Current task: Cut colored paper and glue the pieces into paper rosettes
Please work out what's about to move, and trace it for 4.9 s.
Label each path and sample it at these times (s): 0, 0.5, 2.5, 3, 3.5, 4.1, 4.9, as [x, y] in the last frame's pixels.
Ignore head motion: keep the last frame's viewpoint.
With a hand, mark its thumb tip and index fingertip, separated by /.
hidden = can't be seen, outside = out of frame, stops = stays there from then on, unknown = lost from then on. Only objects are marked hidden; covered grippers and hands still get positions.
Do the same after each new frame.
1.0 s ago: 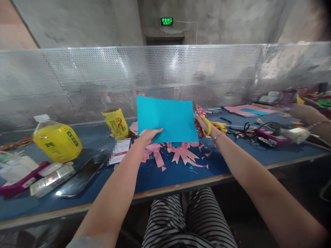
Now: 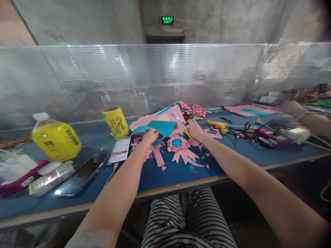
large blue paper sheet: [157, 129] [155, 123] [162, 124] [162, 124] [161, 122] [161, 122] [162, 128]
scissors with yellow and red handles: [185, 125] [186, 126] [185, 126] hidden hidden [195, 119] [201, 116]
narrow blue paper strip: [194, 119] [194, 119] [193, 120] hidden hidden [182, 124] [182, 123]
left hand: [161, 131]/[159, 136] [157, 128]/[157, 129] [166, 139]/[164, 137] [166, 139]/[163, 138] [173, 131]/[172, 121] [178, 134]/[177, 123] [174, 133]/[172, 130]
right hand: [184, 129]/[185, 125] [187, 128]/[185, 125] [187, 131]/[187, 132] unknown

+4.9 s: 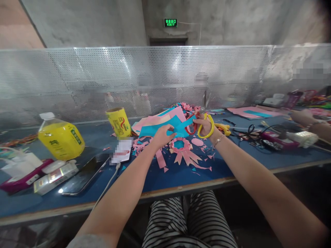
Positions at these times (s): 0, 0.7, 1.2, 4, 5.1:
scissors with yellow and red handles: [204, 118] [209, 115] [208, 114] hidden [187, 128]
narrow blue paper strip: [185, 124] [182, 122] [181, 122] [170, 122] [171, 122]
left hand: [176, 134]/[175, 131] [170, 130]/[170, 126] [167, 129]/[167, 125] [165, 122]/[162, 122] [165, 122]/[163, 122]
right hand: [192, 121]/[196, 114] [197, 117]/[204, 115] [197, 117]/[204, 112] unknown

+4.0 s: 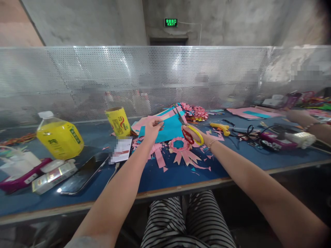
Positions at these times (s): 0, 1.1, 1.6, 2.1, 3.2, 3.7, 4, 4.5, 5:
scissors with yellow and red handles: hidden [187, 128] [191, 127] [198, 125] [196, 132] [203, 135] stops
narrow blue paper strip: [170, 122] [170, 122] [168, 122] [165, 124] [166, 129] [173, 129] [174, 127] [171, 127] [171, 126]
yellow hot glue gun: [221, 128] [221, 128] [221, 128] [221, 128] [221, 128] [221, 128] [221, 128] [220, 127] [218, 113]
left hand: [165, 122]/[162, 122] [165, 122]/[163, 121] [164, 123]/[161, 122] [160, 129]/[160, 126] [162, 134]/[168, 136] [172, 133]/[175, 127] [175, 131]/[171, 135] [173, 130]/[171, 128] [172, 130]/[171, 125]

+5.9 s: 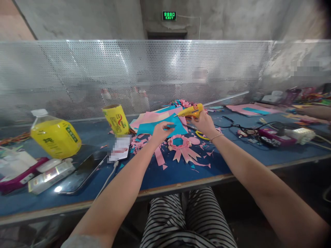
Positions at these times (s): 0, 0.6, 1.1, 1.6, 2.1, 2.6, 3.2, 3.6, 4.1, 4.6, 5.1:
narrow blue paper strip: [171, 126] [171, 126] [171, 121] [168, 120] stops
yellow hot glue gun: [192, 111] [192, 111] [192, 111] [207, 112] [201, 108] [190, 110] stops
left hand: [174, 129]/[175, 125] [174, 129]/[174, 125] [172, 124]/[172, 124] [172, 122]/[168, 123] [170, 122]/[166, 121] [171, 122]/[166, 122] [170, 122]/[166, 121] stops
right hand: [193, 118]/[197, 113] [193, 118]/[197, 114] [193, 118]/[197, 114] [205, 118]/[211, 114] [197, 115]/[202, 108] [190, 117]/[194, 110] [193, 117]/[194, 112] [193, 116]/[195, 113] stops

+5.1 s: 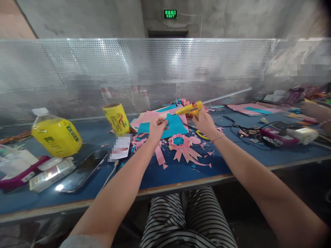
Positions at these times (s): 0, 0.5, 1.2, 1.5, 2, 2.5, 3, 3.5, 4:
narrow blue paper strip: [169, 118] [168, 118] [171, 123] [177, 126] [185, 118] [190, 113] [189, 112] [188, 116] [187, 117]
yellow hot glue gun: [191, 108] [207, 110] [223, 123] stops
pink rosette with blue center: [180, 143] [180, 143] [180, 143] [180, 143] [180, 144] [182, 139] [180, 131] [180, 129] [181, 129]
left hand: [169, 120]/[166, 120] [168, 121]/[166, 120] [174, 123]/[170, 124] [179, 126]/[174, 128] [177, 143]/[173, 139] [177, 132]/[176, 133] [176, 130]/[173, 122] [176, 128]/[171, 125] [177, 128]/[173, 125]
right hand: [194, 116]/[196, 114] [203, 117]/[212, 111] [186, 120]/[187, 121] [177, 126]/[178, 125] [185, 121]/[188, 121] [190, 117]/[193, 117] [188, 115]/[190, 116] [190, 116]/[190, 114] [188, 117]/[188, 114]

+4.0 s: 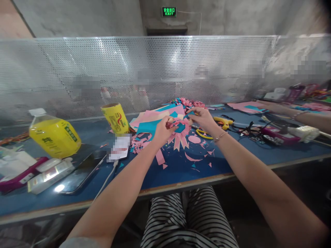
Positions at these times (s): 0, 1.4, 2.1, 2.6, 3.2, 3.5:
pink rosette with blue center: [180, 128] [180, 128] [180, 128] [179, 124] [176, 120] [176, 121]
right hand: [188, 116]/[187, 114] [186, 117]/[181, 114] [188, 115]/[181, 117] [191, 119]/[184, 123] [185, 123]/[180, 127] [184, 126]/[180, 127]

